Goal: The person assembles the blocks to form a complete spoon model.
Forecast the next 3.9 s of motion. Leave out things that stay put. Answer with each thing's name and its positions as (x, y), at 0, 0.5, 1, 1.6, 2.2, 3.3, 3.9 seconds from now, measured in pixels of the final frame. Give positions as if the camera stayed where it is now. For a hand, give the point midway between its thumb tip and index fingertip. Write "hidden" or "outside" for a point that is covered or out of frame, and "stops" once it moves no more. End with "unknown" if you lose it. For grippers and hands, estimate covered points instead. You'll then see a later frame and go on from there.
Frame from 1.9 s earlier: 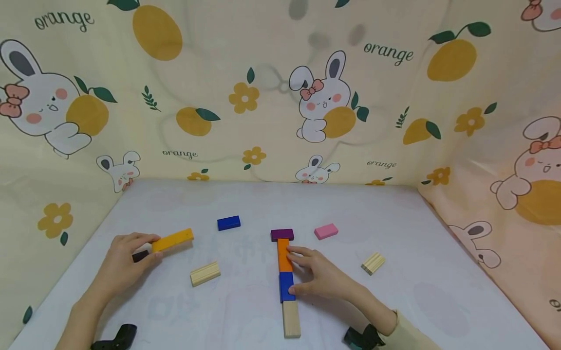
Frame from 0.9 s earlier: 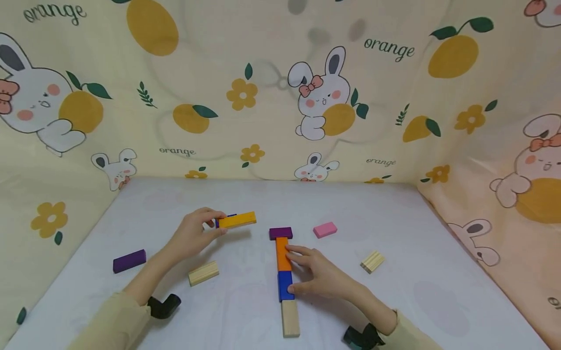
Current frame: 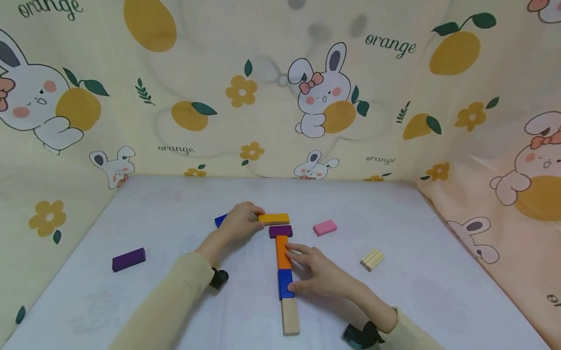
left hand: (270, 220) (275, 221) (275, 222) (275, 222) (275, 223) (233, 222) (198, 261)

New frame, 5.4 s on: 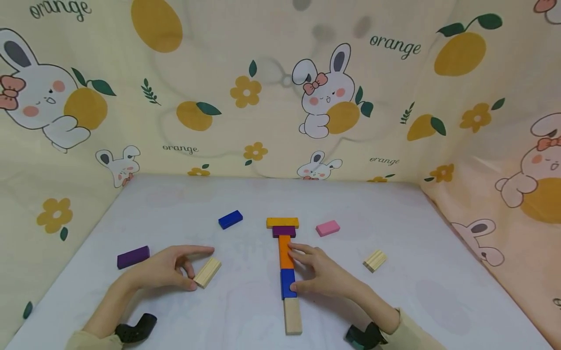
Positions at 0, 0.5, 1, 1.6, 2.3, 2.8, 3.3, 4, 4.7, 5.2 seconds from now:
plain wooden block: (208, 272) (209, 272) (210, 271) (210, 273) (210, 271) (217, 258) (236, 217) (258, 204) (264, 207) (265, 207)
left hand: (211, 268) (212, 269) (216, 268) (214, 271) (214, 271) (223, 258) (242, 219) (264, 205) (268, 207) (269, 208)

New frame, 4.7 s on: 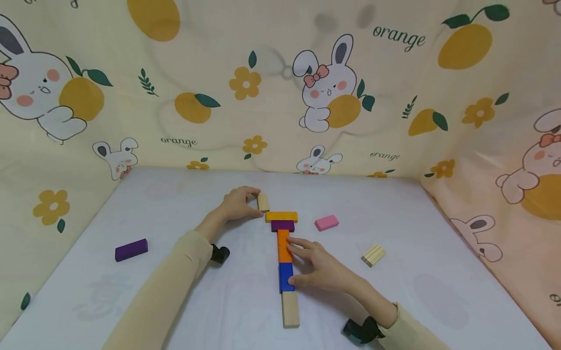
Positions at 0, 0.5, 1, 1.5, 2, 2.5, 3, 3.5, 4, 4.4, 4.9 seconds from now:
left hand: (267, 202) (268, 202) (268, 203) (268, 203) (265, 201) (271, 213) (290, 246) (294, 260) stops

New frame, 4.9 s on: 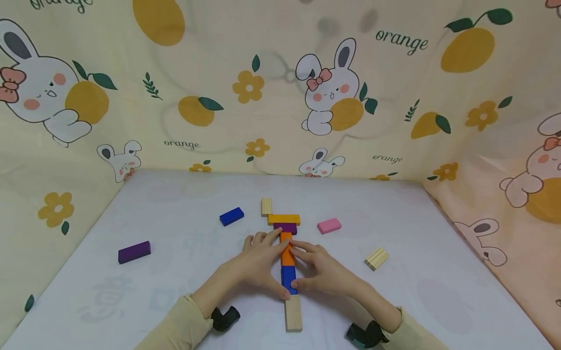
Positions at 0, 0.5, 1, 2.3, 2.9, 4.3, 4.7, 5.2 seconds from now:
striped wooden block: (377, 259) (377, 259) (377, 259) (377, 259) (375, 259) (374, 259) (374, 259) (358, 239)

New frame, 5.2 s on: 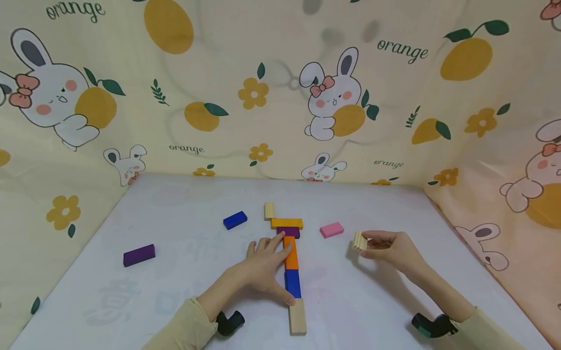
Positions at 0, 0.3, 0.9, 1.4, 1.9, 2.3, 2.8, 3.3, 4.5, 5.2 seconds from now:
striped wooden block: (360, 242) (331, 220) (308, 208) (306, 212) (302, 211) stops
right hand: (367, 243) (338, 223) (313, 209) (311, 213) (308, 212) (307, 212) (314, 207) (337, 215) (342, 229) (341, 229)

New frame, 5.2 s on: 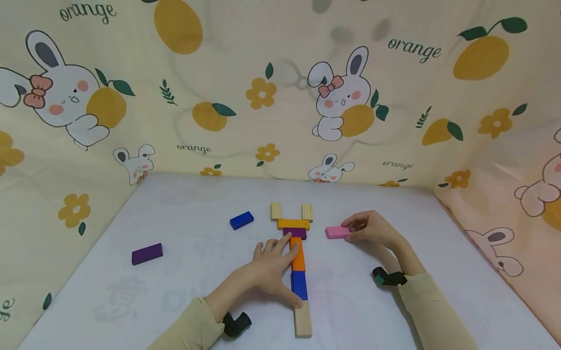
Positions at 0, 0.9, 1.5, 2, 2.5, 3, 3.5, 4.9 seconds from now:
pink block: (337, 232) (336, 230) (334, 223) (306, 212) (292, 214) stops
right hand: (348, 231) (347, 230) (345, 223) (317, 213) (303, 213) (303, 214) (311, 207) (308, 256)

